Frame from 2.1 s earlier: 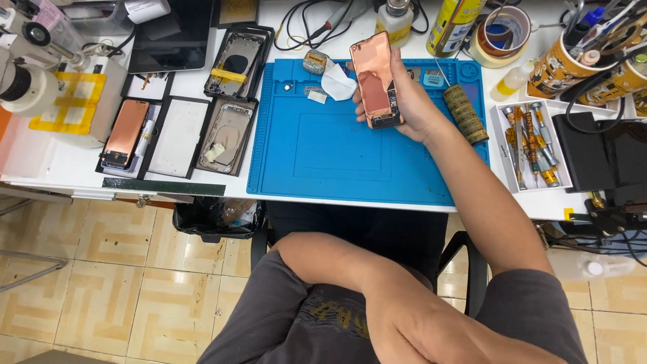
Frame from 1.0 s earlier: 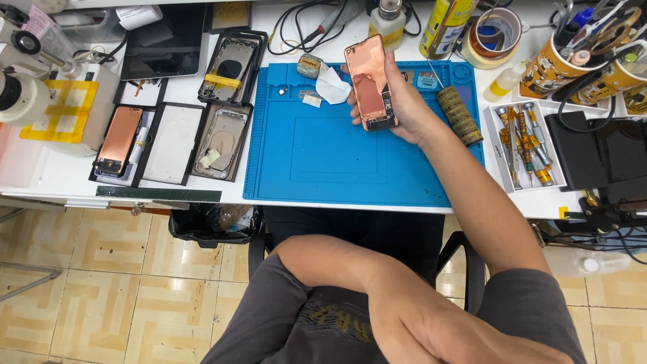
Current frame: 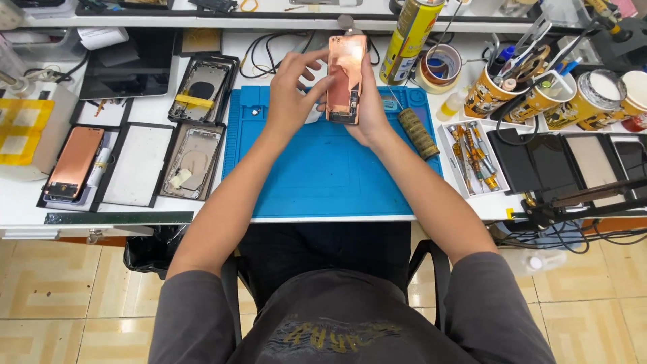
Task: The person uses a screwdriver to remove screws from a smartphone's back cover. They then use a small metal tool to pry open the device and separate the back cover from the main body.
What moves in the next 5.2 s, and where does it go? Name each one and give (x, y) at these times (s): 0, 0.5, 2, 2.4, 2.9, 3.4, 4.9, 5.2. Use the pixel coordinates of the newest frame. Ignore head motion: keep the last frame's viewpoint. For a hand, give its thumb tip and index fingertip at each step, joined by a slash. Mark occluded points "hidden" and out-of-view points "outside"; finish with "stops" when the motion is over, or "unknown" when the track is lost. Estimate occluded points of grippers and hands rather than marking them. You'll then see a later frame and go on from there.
left hand: (332, 75)/(330, 52) (332, 78)/(327, 76) (338, 77)/(333, 73) (337, 81)/(331, 81) (337, 80)/(330, 81) (339, 83)/(345, 75) (335, 76)/(329, 77) (332, 77)/(327, 79)
right hand: (365, 57)/(323, 57) (359, 60)/(319, 79) (363, 56)/(316, 74) (354, 62)/(315, 89) (354, 59)/(312, 73) (364, 53)/(323, 58) (361, 61)/(322, 73) (348, 71)/(322, 65)

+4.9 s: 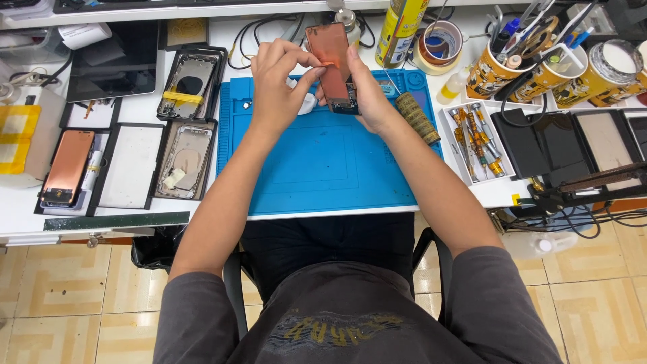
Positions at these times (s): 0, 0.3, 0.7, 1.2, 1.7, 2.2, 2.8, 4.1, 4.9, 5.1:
copper-backed phone screen panel: (333, 69) (330, 73) (332, 74) (332, 74) (334, 75) (327, 79) stops
left hand: (324, 67)/(319, 68) (322, 68)/(317, 70) (324, 69)/(320, 72) (328, 69)/(323, 66) (329, 71)/(325, 73) (332, 76)/(331, 72) (332, 77)/(333, 79) (332, 78)/(336, 81) (331, 81)/(333, 76) (330, 81)/(316, 87)
right hand: (352, 50)/(312, 64) (339, 60)/(312, 55) (331, 68)/(317, 49) (353, 51)/(308, 51) (356, 45)/(309, 51) (344, 52)/(306, 70) (344, 49)/(307, 60) (342, 47)/(305, 70) stops

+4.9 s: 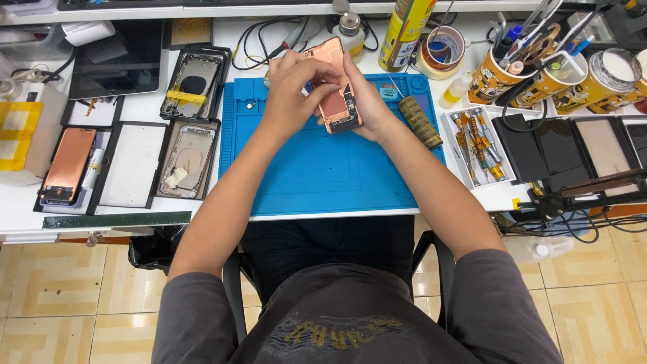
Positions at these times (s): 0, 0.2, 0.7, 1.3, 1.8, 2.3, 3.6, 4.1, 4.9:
copper-backed phone screen panel: (332, 85) (333, 86) (335, 81) (340, 75) (341, 75) (343, 75) (341, 76) (338, 79) (342, 76)
left hand: (337, 83)/(338, 78) (335, 83)/(321, 88) (342, 86)/(332, 57) (337, 78)/(339, 70) (337, 81)/(336, 65) (335, 78)/(338, 68) (337, 78)/(334, 57) (334, 78)/(334, 80) (340, 81)/(337, 72)
right hand: (345, 55)/(310, 71) (345, 54)/(308, 73) (349, 49)/(314, 68) (359, 46)/(317, 54) (362, 44)/(320, 51) (361, 44)/(317, 52) (361, 47)/(322, 50) (358, 50)/(318, 55) (361, 45)/(320, 51)

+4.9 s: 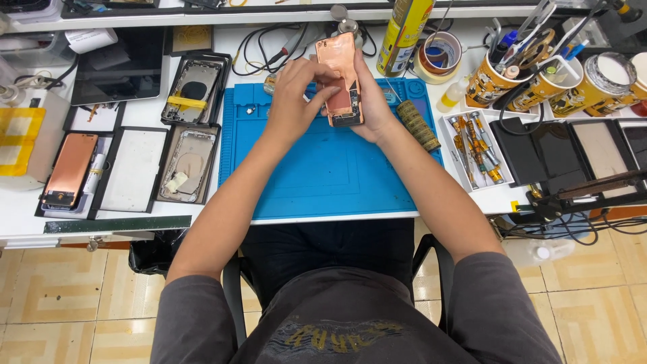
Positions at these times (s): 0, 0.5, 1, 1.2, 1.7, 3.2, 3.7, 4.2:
left hand: (338, 86)/(334, 77) (338, 86)/(335, 88) (341, 92)/(338, 94) (340, 93)/(338, 93) (339, 90)/(341, 88) (340, 96)/(346, 81) (339, 92)/(346, 84) (335, 91)/(324, 100)
right hand: (358, 50)/(317, 56) (347, 57)/(313, 65) (346, 57)/(313, 71) (346, 56)/(313, 70) (347, 56)/(312, 68) (357, 49)/(316, 64) (348, 55)/(315, 74) (347, 56)/(315, 72)

